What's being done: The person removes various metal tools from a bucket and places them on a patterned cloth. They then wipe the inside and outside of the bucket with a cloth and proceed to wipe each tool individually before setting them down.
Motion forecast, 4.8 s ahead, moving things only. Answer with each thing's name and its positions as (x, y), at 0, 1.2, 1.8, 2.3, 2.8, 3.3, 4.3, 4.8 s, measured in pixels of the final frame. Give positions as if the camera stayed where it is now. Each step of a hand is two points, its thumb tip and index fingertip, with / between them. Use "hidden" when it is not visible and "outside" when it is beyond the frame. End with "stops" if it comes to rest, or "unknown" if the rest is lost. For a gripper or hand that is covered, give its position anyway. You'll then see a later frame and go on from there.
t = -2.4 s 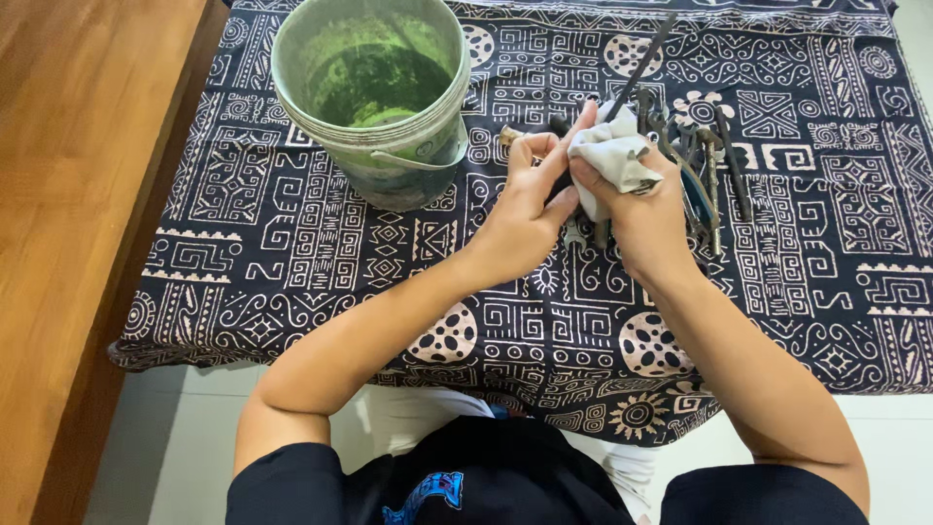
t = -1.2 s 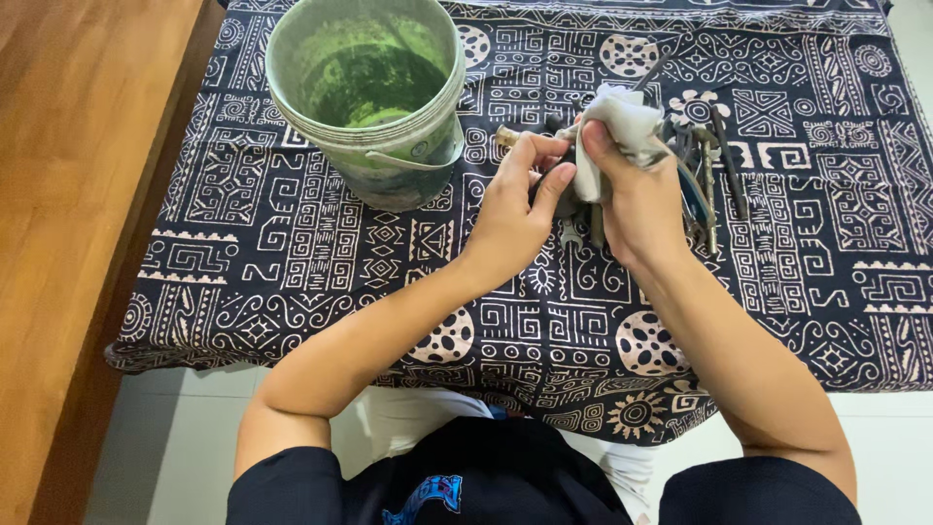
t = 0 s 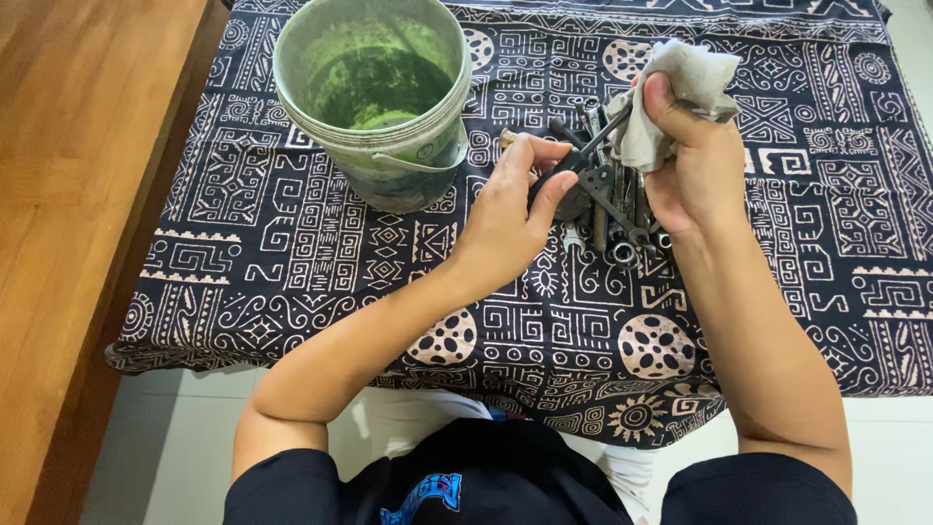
white cloth rag: (674, 99) (658, 100) (609, 122) (608, 120) (615, 102) (611, 118) (553, 147) (561, 164)
black-handled screwdriver: (601, 137) (598, 137) (564, 155) (565, 151) (566, 145) (561, 124) (532, 92) (558, 101)
left hand: (569, 177)/(560, 152) (560, 188)/(582, 189) (561, 187)/(540, 159) (554, 188)/(536, 164) (548, 178)/(539, 170) (529, 134)/(546, 152) (546, 104)/(564, 74) (545, 103)/(564, 130)
right hand: (658, 80)/(653, 75) (648, 81)/(630, 78) (587, 113)/(583, 105) (586, 110)/(585, 99) (596, 94)/(589, 93) (613, 99)/(589, 102) (553, 184)/(557, 113) (556, 182)/(555, 129)

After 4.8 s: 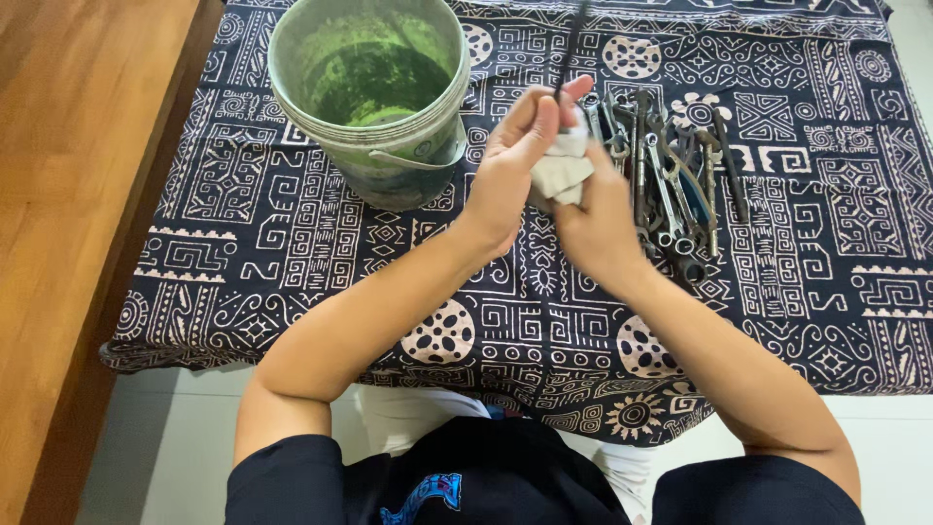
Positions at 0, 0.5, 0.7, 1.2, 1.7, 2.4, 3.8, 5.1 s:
white cloth rag: (561, 160) (559, 173) (572, 181) (565, 197) (581, 168) (601, 153) (690, 136) (636, 122)
black-handled screwdriver: (558, 96) (535, 101) (542, 100) (533, 126) (581, 124) (573, 137) (414, 98) (420, 88)
dark open-ended wrench: (611, 203) (611, 203) (611, 203) (611, 203) (611, 203) (611, 203) (611, 203) (613, 136)
left hand: (545, 99)/(564, 126) (523, 89)/(556, 94) (552, 117)/(575, 112) (549, 146)/(553, 137) (538, 189)/(553, 127) (554, 179)/(545, 131) (392, 98)/(433, 64) (602, 174)/(597, 139)
right hand: (556, 179)/(556, 125) (540, 196)/(547, 153) (548, 187)/(547, 163) (551, 203)/(544, 174) (557, 174)/(569, 139) (578, 157)/(577, 127) (668, 144)/(684, 99) (612, 136)/(637, 97)

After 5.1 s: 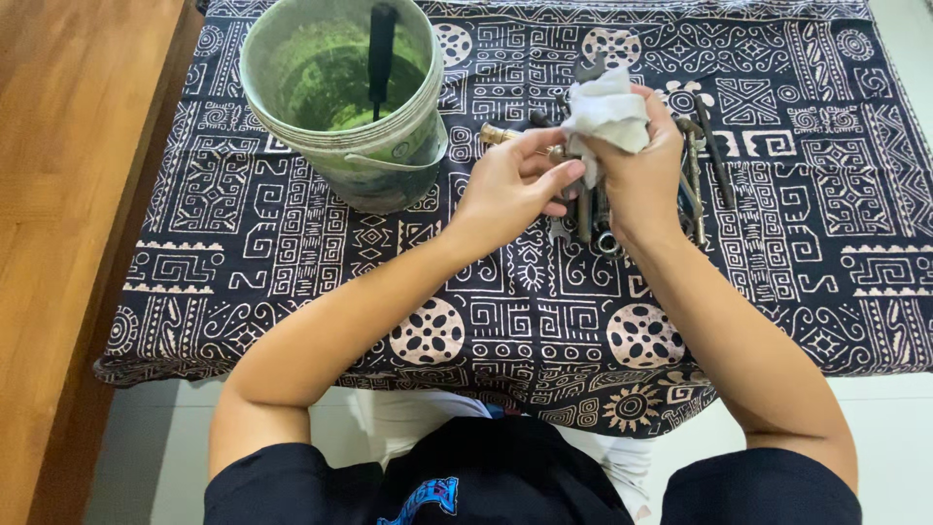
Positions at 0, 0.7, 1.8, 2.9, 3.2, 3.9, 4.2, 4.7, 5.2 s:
white cloth rag: (605, 117) (586, 121) (579, 122) (580, 135) (573, 156) (571, 163) (570, 181) (602, 163) (627, 120)
dark open-ended wrench: (583, 131) (574, 128) (572, 145) (575, 147) (561, 141) (550, 122) (546, 116) (550, 121) (561, 147)
left hand: (575, 169)/(570, 136) (549, 174)/(547, 152) (550, 183)/(549, 165) (540, 188)/(540, 180) (525, 180)/(528, 143) (552, 88)/(554, 85) (549, 69)/(549, 65) (554, 94)/(553, 57) (550, 150)/(551, 109)
right hand: (583, 132)/(604, 92) (567, 123)/(570, 103) (558, 116)/(562, 114) (558, 134)/(557, 125) (545, 161)/(552, 139) (543, 181)/(542, 165) (544, 200)/(553, 166) (591, 161)/(618, 133) (598, 121)/(596, 109)

